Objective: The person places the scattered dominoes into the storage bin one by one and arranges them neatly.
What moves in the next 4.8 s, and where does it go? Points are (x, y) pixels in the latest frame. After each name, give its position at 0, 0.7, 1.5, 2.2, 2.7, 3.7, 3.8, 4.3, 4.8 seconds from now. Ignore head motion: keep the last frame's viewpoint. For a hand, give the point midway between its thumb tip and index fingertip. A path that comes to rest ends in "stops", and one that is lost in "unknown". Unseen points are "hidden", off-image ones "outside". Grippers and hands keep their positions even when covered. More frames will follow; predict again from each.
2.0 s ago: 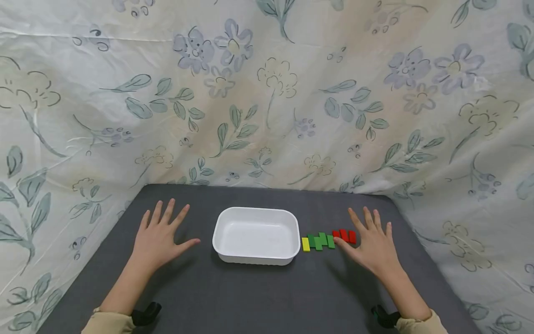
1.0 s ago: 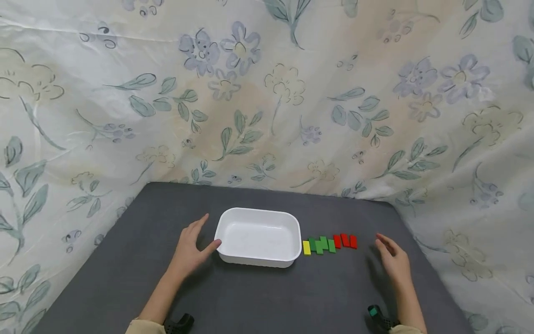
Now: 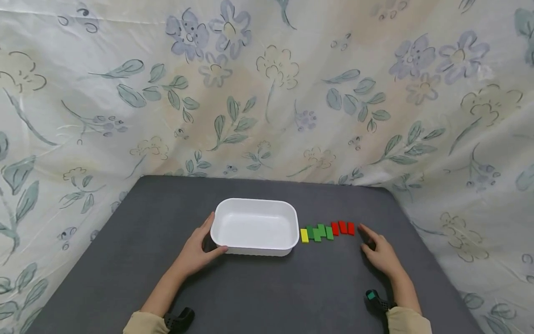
red domino: (351, 228) (351, 228) (354, 229) (345, 222) (329, 220) (287, 211) (282, 210) (259, 211) (240, 210)
right hand: (363, 236) (354, 231) (357, 231) (348, 226) (333, 222) (289, 212) (286, 212) (261, 213) (242, 211)

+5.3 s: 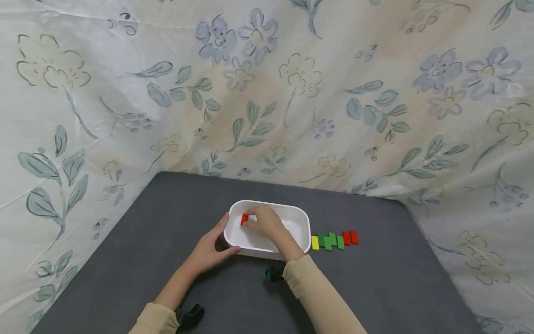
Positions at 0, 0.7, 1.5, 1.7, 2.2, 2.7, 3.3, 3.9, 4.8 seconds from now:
right hand: (246, 221) (246, 225) (267, 220) (279, 223) (319, 231) (350, 236) (360, 242) stops

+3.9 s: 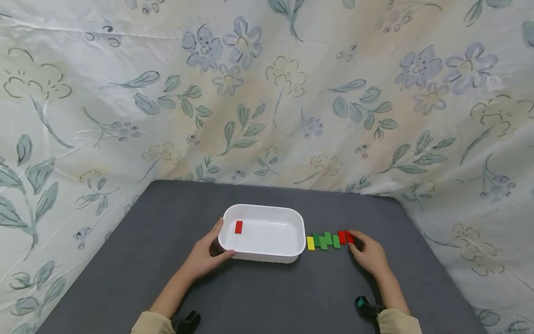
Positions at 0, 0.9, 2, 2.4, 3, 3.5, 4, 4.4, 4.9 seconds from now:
red domino: (350, 237) (349, 237) (354, 225) (342, 214) (307, 206) (287, 207) (262, 209) (249, 207) (241, 212)
right hand: (352, 239) (352, 239) (356, 228) (344, 216) (310, 210) (289, 210) (265, 211) (251, 209) (243, 215)

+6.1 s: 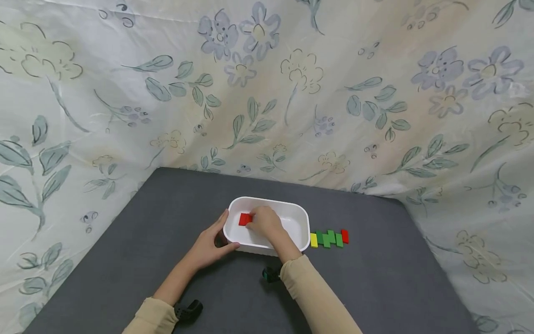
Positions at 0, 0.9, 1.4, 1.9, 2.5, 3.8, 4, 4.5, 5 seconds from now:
right hand: (250, 222) (249, 223) (249, 223) (248, 217) (277, 213) (348, 230) (348, 233) (353, 240) (352, 240)

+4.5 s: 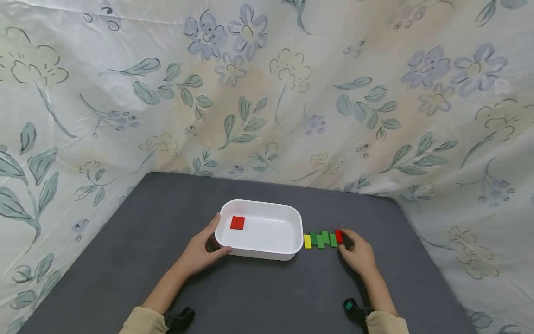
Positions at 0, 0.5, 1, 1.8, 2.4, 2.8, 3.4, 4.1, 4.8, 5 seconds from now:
red domino: (339, 237) (339, 237) (339, 237) (339, 233) (331, 227) (318, 219) (290, 216) (268, 215) (257, 213) (254, 214)
right hand: (344, 239) (343, 239) (343, 239) (342, 235) (333, 230) (319, 222) (293, 219) (270, 217) (259, 214) (257, 216)

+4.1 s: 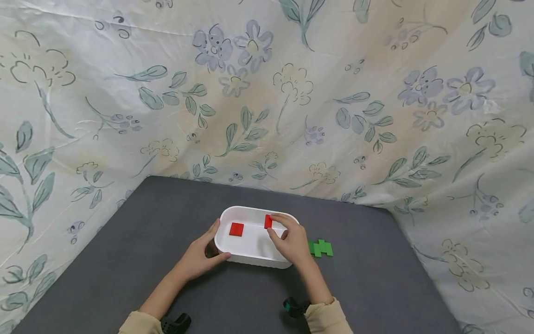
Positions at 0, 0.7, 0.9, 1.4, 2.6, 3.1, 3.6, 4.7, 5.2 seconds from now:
red domino: (268, 222) (257, 220) (254, 221) (248, 225) (245, 230) stops
right hand: (270, 224) (260, 221) (257, 223) (251, 226) (248, 232) (248, 232) (250, 223) (311, 226) (327, 235)

